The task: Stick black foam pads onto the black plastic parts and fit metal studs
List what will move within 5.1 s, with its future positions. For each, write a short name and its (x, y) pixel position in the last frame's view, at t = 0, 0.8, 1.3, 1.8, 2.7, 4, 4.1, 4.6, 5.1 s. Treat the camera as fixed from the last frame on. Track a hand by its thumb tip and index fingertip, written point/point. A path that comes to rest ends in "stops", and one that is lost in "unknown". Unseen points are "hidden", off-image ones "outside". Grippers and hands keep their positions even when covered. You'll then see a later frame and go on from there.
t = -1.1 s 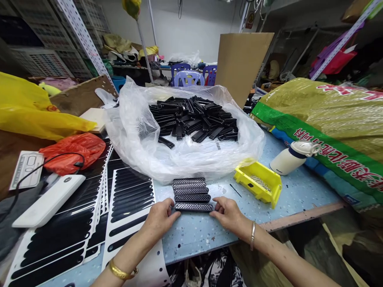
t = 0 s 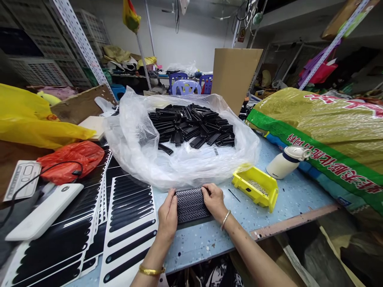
black plastic lattice part: (194, 216) (195, 230) stops
black plastic lattice part: (193, 209) (195, 222) stops
row of black plastic lattice parts: (190, 197) (192, 207) stops
white backing sheet of black pads: (130, 227) (130, 227) (130, 227) (130, 227) (130, 227) (130, 227) (130, 227) (125, 253) (133, 259)
left hand: (176, 195)/(177, 188) (174, 203)/(176, 195) (175, 204)/(177, 195) (172, 213)/(169, 200) (174, 242)/(169, 220) (158, 238)/(154, 220) (130, 253)/(127, 238) outside outside
right hand: (204, 188)/(200, 189) (210, 181)/(206, 187) (212, 181)/(206, 187) (218, 199)/(218, 201) (215, 232)/(213, 219) (225, 229)/(219, 222) (220, 237)/(217, 235) outside outside

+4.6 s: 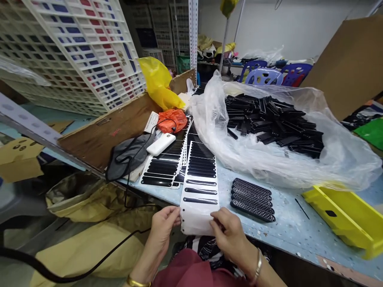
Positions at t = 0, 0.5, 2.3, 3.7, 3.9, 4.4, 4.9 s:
black plastic lattice part: (252, 211) (252, 211) (252, 211) (252, 211) (252, 211) (252, 211) (245, 205)
black foam pad strip: (200, 201) (200, 201) (358, 218) (248, 220) (246, 222) (267, 232) (259, 212)
left hand: (183, 208)/(182, 211) (192, 203)/(193, 201) (206, 197)/(203, 202) (250, 208)/(241, 210) (249, 209)/(241, 212) (238, 207)/(232, 202) (235, 202)/(234, 197)
right hand: (214, 219)/(209, 221) (204, 216)/(202, 221) outside (273, 231)/(265, 225) (274, 234)/(264, 228) (287, 241)/(284, 240) (272, 218)/(272, 217)

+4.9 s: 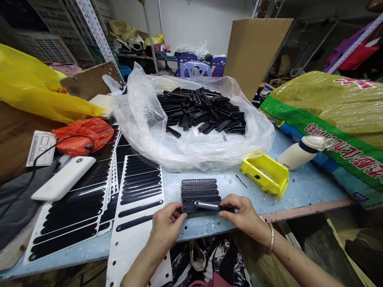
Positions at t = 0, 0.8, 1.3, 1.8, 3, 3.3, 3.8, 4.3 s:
black plastic lattice part: (197, 210) (202, 217) (202, 216) stops
black foam pad strip: (212, 207) (201, 213) stops
right hand: (220, 212)/(220, 210) (213, 217)/(209, 214) (212, 216)/(208, 214) (211, 216)/(208, 214) (212, 216)/(210, 217) (212, 215)/(211, 218) (213, 215)/(210, 214) (211, 214)/(208, 211)

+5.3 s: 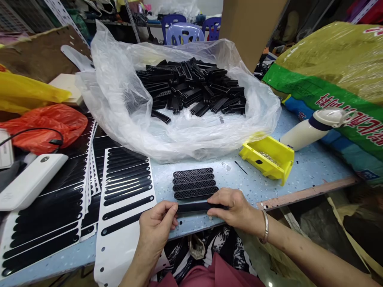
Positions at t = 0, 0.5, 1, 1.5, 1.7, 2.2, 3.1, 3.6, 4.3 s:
left hand: (179, 204)/(179, 208) (179, 204)/(179, 208) (180, 204)/(179, 207) (180, 204)/(179, 207) (180, 204)/(180, 207) (180, 207)/(180, 207) (194, 204)/(177, 211) (190, 203)/(178, 204) (181, 205)/(181, 205)
right hand: (207, 212)/(206, 203) (207, 212)/(206, 203) (209, 212)/(207, 203) (212, 211)/(210, 197) (221, 205)/(225, 200) (223, 200)/(218, 200) (210, 196)/(219, 208) (216, 198)/(221, 214) (213, 204)/(218, 218)

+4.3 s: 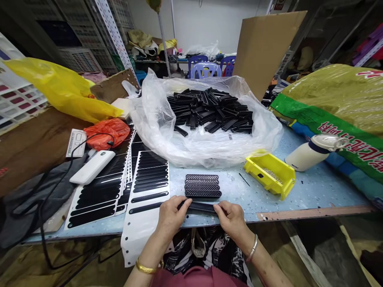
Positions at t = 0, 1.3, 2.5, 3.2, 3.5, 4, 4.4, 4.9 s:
white backing sheet of black pads: (148, 200) (148, 200) (147, 219) (159, 191) stops
black foam pad strip: (145, 208) (145, 208) (146, 224) (184, 203) (177, 221) (197, 202) (201, 198) (214, 193)
left hand: (190, 199)/(190, 201) (123, 228)/(121, 236) (127, 239)/(129, 243) (134, 236)/(135, 243) (157, 212)/(162, 225) (177, 196)/(175, 201) (186, 191)/(184, 196) (186, 202)/(186, 198)
right hand: (215, 203)/(220, 217) (193, 236)/(190, 244) (133, 242)/(135, 242) (196, 201)/(196, 197) (202, 229)/(199, 226) (222, 206)/(217, 198) (215, 202)/(211, 201) (224, 200)/(221, 198)

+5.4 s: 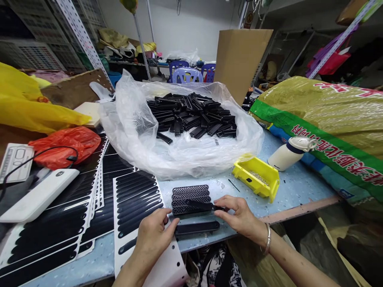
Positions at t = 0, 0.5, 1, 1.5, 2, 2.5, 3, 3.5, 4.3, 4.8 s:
black foam pad strip: (206, 206) (194, 205) (192, 210) stops
right hand: (216, 211)/(212, 209) (209, 207)/(206, 207) (205, 212)/(201, 212) (203, 212)/(201, 213) (204, 211)/(202, 213) (205, 211)/(202, 213) (207, 209)/(202, 210) stops

